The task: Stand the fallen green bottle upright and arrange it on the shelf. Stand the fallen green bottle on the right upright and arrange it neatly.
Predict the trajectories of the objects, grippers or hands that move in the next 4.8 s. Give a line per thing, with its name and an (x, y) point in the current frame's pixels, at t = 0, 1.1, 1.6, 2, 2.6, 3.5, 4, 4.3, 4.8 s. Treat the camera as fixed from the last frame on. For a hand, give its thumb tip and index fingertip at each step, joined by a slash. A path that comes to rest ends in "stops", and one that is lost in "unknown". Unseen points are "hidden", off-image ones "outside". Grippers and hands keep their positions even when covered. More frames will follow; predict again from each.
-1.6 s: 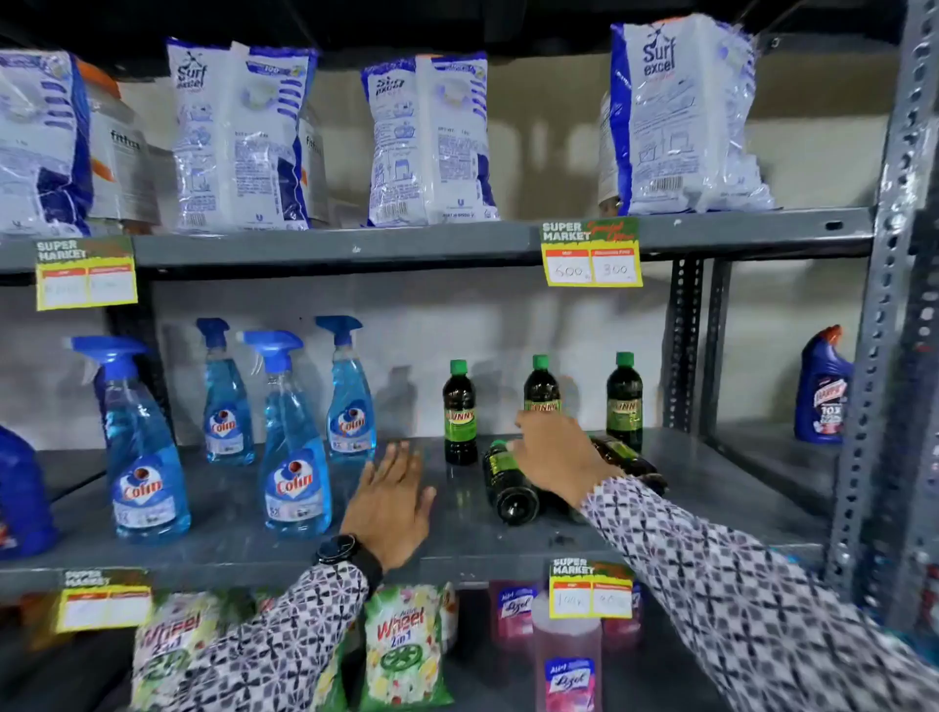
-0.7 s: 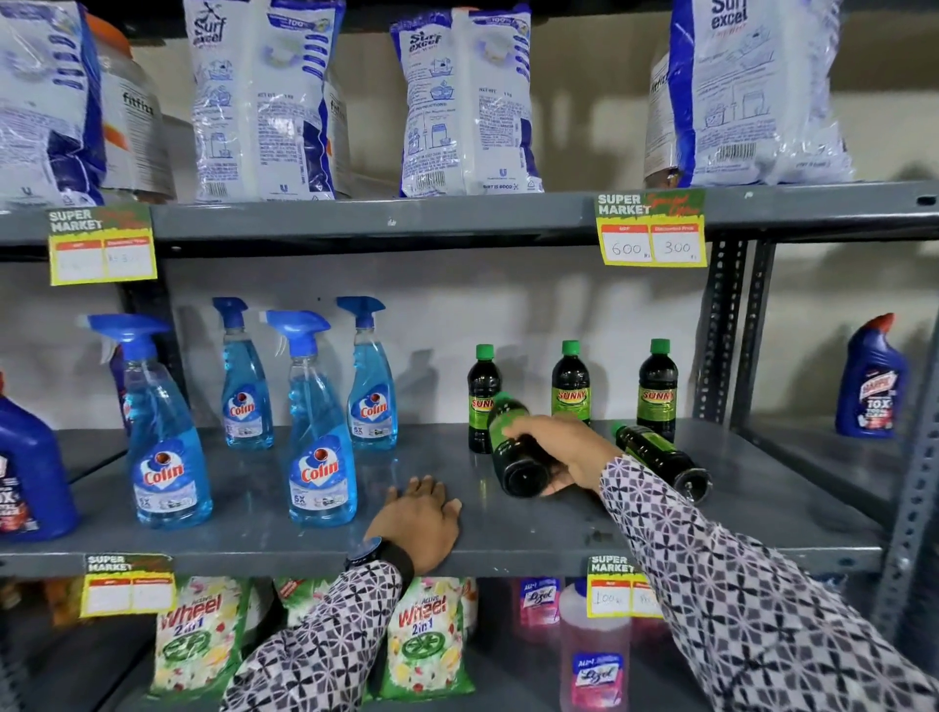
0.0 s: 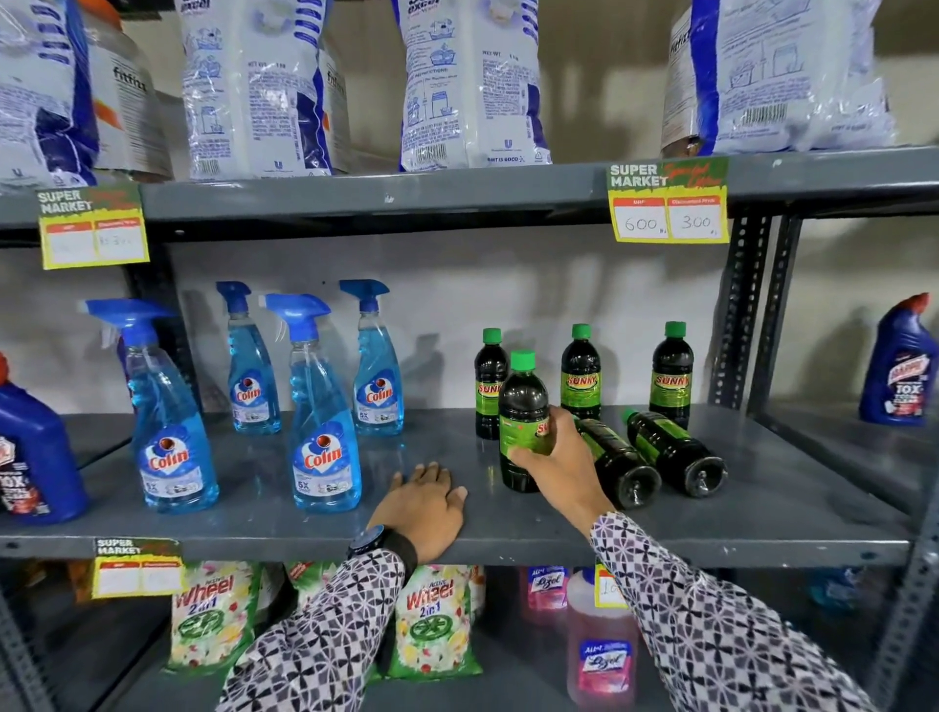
dark Sunny bottle with green cap: (524, 426) (520, 433) (517, 453) stops
dark Sunny bottle with green cap: (613, 460) (613, 460) (613, 460) (613, 460) (594, 463) (589, 421) (590, 420) (592, 420) (596, 435)
left hand: (458, 487)/(445, 467) (458, 489)/(446, 467) (458, 489)/(446, 469) (465, 484)/(457, 469) (471, 486)/(464, 467) stops
right hand: (512, 454)/(534, 412) (494, 481)/(525, 428) (504, 510)/(526, 448) (554, 439)/(569, 403) (564, 455)/(593, 460) (571, 444)/(598, 406) (572, 454)/(599, 393) (559, 449)/(596, 404) (574, 482)/(600, 441)

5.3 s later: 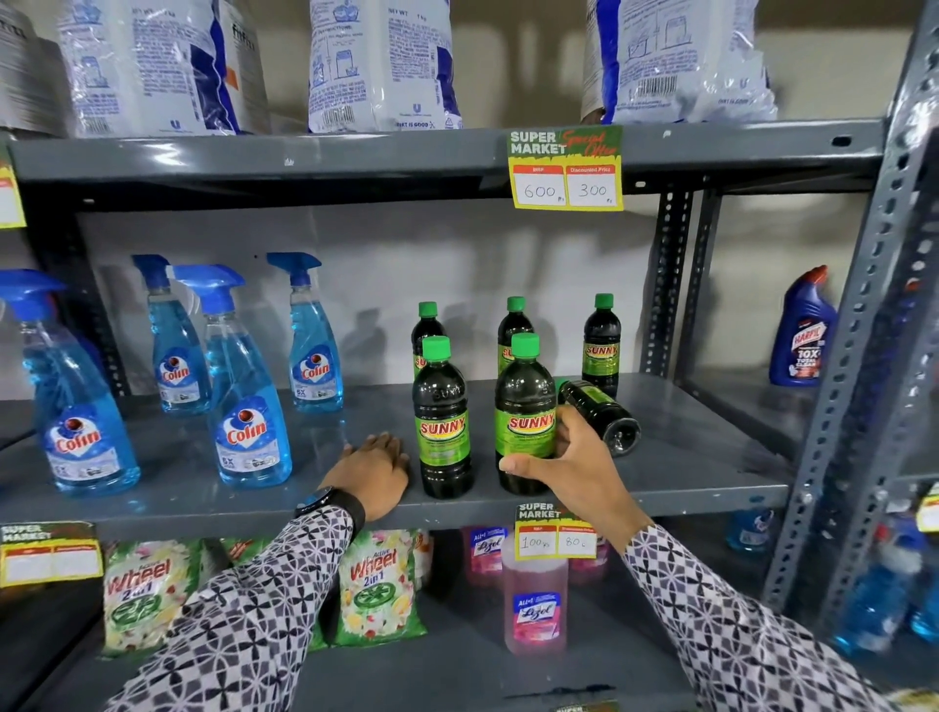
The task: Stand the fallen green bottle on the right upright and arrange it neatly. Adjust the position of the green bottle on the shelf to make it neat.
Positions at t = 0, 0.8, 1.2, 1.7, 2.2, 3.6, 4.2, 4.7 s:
dark Sunny bottle with green cap: (442, 420) (442, 420) (442, 420) (442, 420) (442, 420) (442, 420) (443, 418) (418, 421)
dark Sunny bottle with green cap: (600, 415) (580, 420) (592, 358) (591, 381) (593, 381) (616, 413) stops
left hand: (403, 456)/(396, 435) (404, 455)/(402, 435) (404, 454)/(403, 437) (400, 460)/(401, 442) (401, 455)/(401, 438) (405, 453)/(403, 440) (416, 464)/(417, 424) (396, 476)/(393, 422)
right hand: (502, 470)/(528, 423) (563, 405)/(589, 414) (570, 373)/(592, 373) (578, 401)/(610, 373) (569, 410)/(603, 359) (597, 453)/(634, 406) (449, 477)/(470, 413) (416, 482)/(442, 433)

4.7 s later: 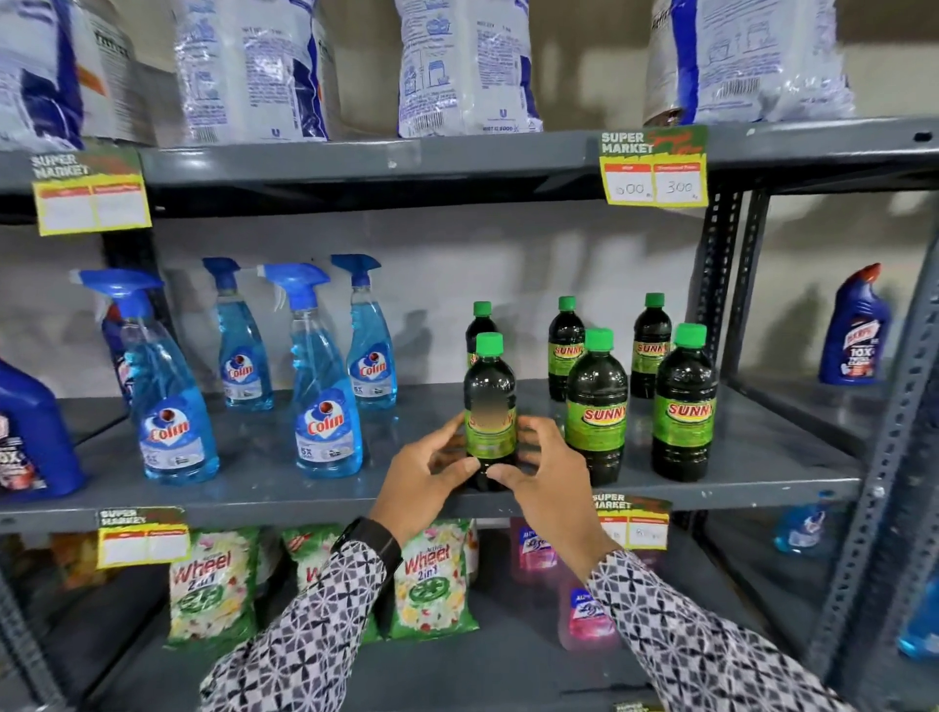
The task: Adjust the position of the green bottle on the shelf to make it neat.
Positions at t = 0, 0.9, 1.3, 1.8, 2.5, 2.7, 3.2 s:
dark Sunny bottle with green cap: (597, 410) (595, 409) (618, 410) stops
dark Sunny bottle with green cap: (685, 405) (685, 405) (685, 405) (685, 405) (738, 396) (738, 395) (746, 405)
left hand: (473, 466)/(466, 415) (579, 442)/(559, 398) (606, 450)/(589, 404) (609, 437)/(604, 416) (719, 436)/(704, 407) (737, 442)/(706, 401) (737, 454)/(716, 412)
right hand: (492, 472)/(513, 425) (610, 457)/(618, 415) (638, 463)/(648, 422) (710, 456)/(722, 423) (747, 443)/(755, 395) (746, 448)/(759, 391) (762, 457)/(773, 400)

